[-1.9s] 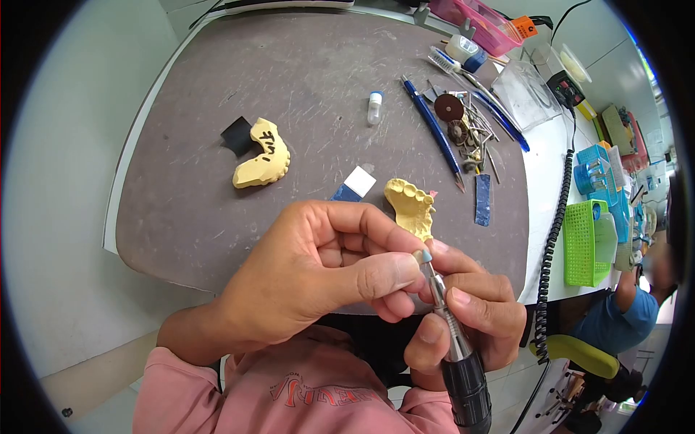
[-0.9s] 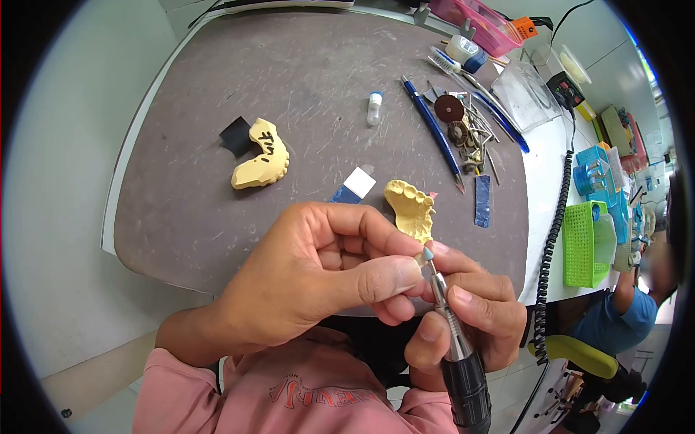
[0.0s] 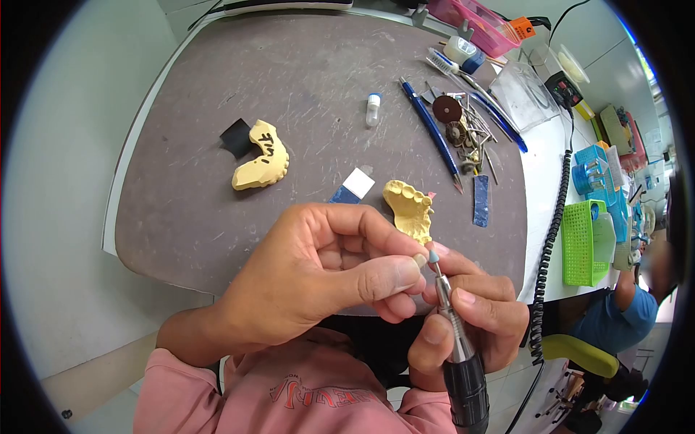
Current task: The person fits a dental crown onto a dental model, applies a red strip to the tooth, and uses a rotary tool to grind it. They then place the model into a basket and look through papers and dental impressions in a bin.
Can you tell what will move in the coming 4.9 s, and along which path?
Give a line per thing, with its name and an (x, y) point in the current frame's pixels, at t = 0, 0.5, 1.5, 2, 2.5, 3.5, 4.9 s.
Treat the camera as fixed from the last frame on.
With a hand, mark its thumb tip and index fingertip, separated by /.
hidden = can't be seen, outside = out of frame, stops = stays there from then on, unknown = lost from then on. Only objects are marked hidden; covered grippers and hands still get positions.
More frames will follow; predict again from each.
black and silver rotary handpiece: (462, 358) (458, 354) (459, 354) (461, 356) (460, 354) (576, 307) (488, 323)
left hand: (403, 268)/(402, 258) (406, 267)/(402, 256) (401, 266)/(403, 256) (404, 267)/(405, 257) (407, 264)/(408, 255) (408, 261)/(408, 243) (398, 277)/(401, 251)
right hand: (420, 317)/(462, 294) (409, 307)/(453, 294) (408, 309)/(455, 292) (414, 312)/(459, 290) (414, 305)/(456, 291) (571, 264)/(550, 252) (410, 275)/(469, 260)

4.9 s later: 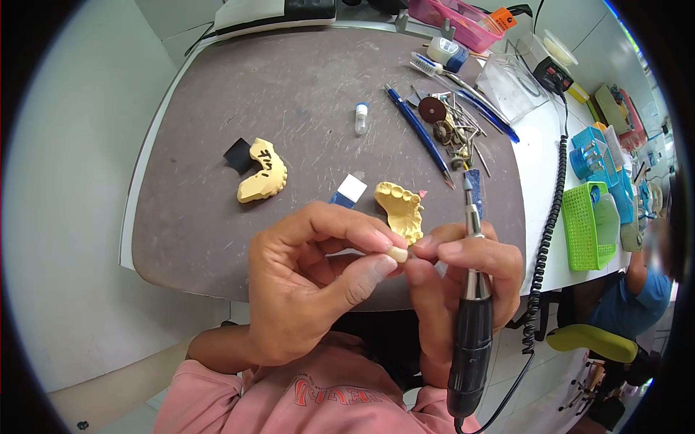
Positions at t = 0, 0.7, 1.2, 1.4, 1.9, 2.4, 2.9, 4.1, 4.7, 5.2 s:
black and silver rotary handpiece: (475, 307) (463, 343) (457, 341) (451, 342) (443, 342) (441, 344) (437, 346) stops
left hand: (385, 268)/(384, 243) (383, 265)/(353, 247) (388, 267)/(361, 255) (388, 269)/(361, 256) (379, 276)/(369, 264) (382, 279)/(373, 264) (381, 277)/(370, 265) (378, 279)/(369, 264) (380, 268)/(360, 262) (381, 270)/(359, 260)
right hand: (397, 266)/(448, 246) (414, 316)/(473, 288) (397, 321)/(466, 292) (390, 330)/(459, 294) (382, 319)/(452, 293) (382, 320)/(452, 295) (377, 319)/(449, 296) (376, 320)/(448, 301) (377, 320)/(446, 298) (379, 317)/(447, 295)

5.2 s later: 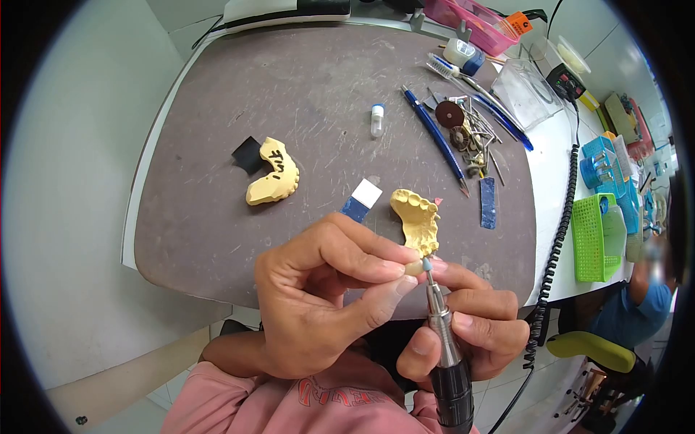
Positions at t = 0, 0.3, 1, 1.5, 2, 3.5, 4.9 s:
black and silver rotary handpiece: (448, 363) (446, 365) (449, 361) (502, 307) (502, 310) (492, 362) (465, 362)
left hand: (399, 284)/(379, 275) (399, 292)/(387, 277) (397, 281)/(380, 273) (405, 291)/(398, 276) (402, 277)/(389, 270) (397, 270)/(382, 235) (401, 269)/(380, 240)
right hand: (395, 332)/(466, 312) (392, 333)/(463, 316) (394, 332)/(466, 312) (446, 292)/(468, 235) (426, 279)/(449, 249) (455, 334)/(475, 290) (399, 333)/(462, 311)

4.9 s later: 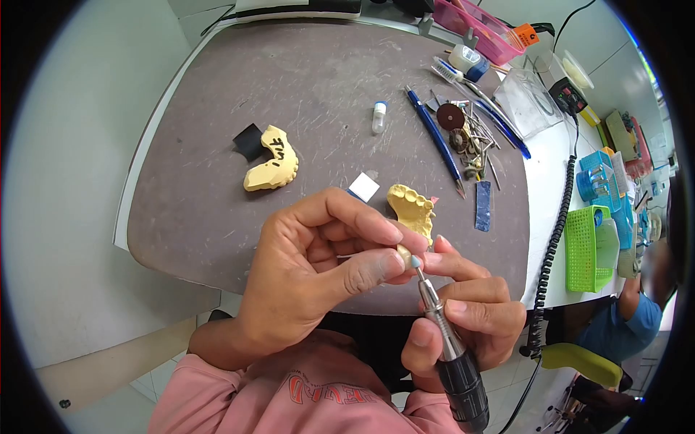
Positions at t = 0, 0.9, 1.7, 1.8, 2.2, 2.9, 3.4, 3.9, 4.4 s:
black and silver rotary handpiece: (456, 357) (486, 340) (591, 234) (554, 215) (522, 200) stops
small ivory dental crown: (403, 257) (404, 253) (394, 249) (395, 248) (396, 251) (471, 228) (455, 264) (443, 268) (438, 273)
yellow upper dental model: (412, 209) (412, 209) (412, 209) (412, 209) (412, 209) (412, 209) (426, 262) (415, 260) (417, 256)
left hand: (396, 259)/(376, 229) (395, 256)/(374, 225) (386, 254)/(361, 217) (388, 257)/(360, 219) (388, 261)/(360, 223) (402, 270)/(424, 226) (423, 264)/(422, 218) (434, 294)/(431, 216) (428, 299)/(426, 200)
right hand: (391, 324)/(455, 304) (444, 315)/(491, 274) (569, 240)/(559, 229) (535, 242)/(539, 229) (527, 212)/(541, 204) (477, 229)/(479, 215) (463, 260)/(455, 249) (456, 262)/(447, 248) (450, 266)/(444, 256)

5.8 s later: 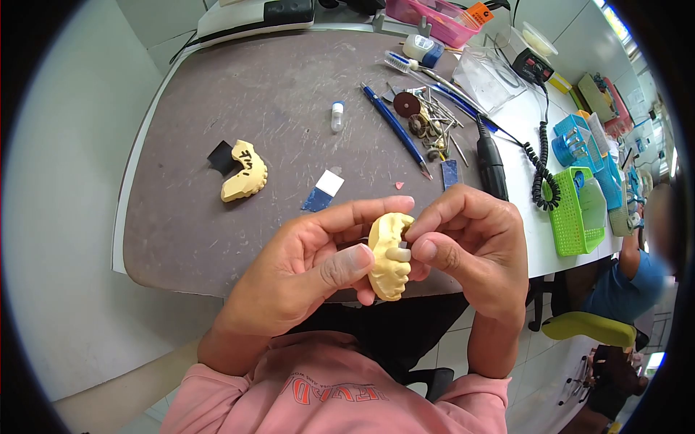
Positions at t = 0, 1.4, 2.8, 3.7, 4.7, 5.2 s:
small ivory dental crown: (399, 255) hidden hidden (324, 175) (331, 183) (330, 184)
yellow upper dental model: (388, 256) (156, 218) (334, 177) (325, 174) (327, 176) (332, 171)
yellow lower dental model with black writing: (250, 176) (250, 176) (381, 242) (432, 191) (370, 201) (374, 200)
left hand: (382, 247)/(398, 205) (135, 224)/(139, 171) (332, 192)/(349, 145) (305, 162)/(345, 141) (310, 174)/(341, 137) (315, 207)/(343, 133)
right hand: (414, 242)/(417, 229) (272, 190)/(242, 168) (356, 195)/(364, 196) (417, 239)/(406, 157) (338, 242)/(363, 147) (343, 235)/(388, 155)

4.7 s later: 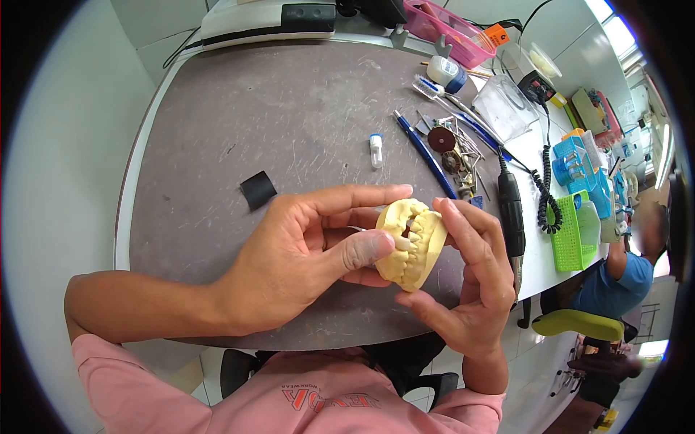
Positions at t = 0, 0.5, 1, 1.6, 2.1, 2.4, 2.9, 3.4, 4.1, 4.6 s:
small ivory dental crown: (403, 244) (404, 246) (395, 237) (401, 243) (396, 218) (385, 207) (397, 224) (402, 229) (409, 239) (413, 247)
yellow upper dental model: (394, 233) (404, 230) (407, 224) (404, 229) (397, 208) (383, 205) (381, 228) (382, 230) (400, 234) (398, 239)
yellow lower dental model with black writing: (425, 251) (438, 254) (432, 249) (437, 252) (417, 238) (392, 237) (387, 256) (387, 260) (404, 261) (401, 268)
left hand: (392, 241)/(402, 188) (395, 273)/(410, 187) (400, 264)/(415, 181) (400, 271)/(413, 182) (389, 259)/(394, 179) (391, 267)/(391, 182) (388, 282)/(391, 211) (387, 288)/(392, 204) (378, 265)/(421, 202) (375, 271)/(422, 206)
right hand: (399, 293)/(437, 209) (411, 291)/(466, 224) (406, 289)/(459, 225) (403, 303)/(465, 220) (388, 270)/(448, 219) (390, 263)/(436, 227) (400, 277)/(419, 211) (402, 281)/(422, 213) (413, 255)/(441, 197) (412, 266)/(437, 207)

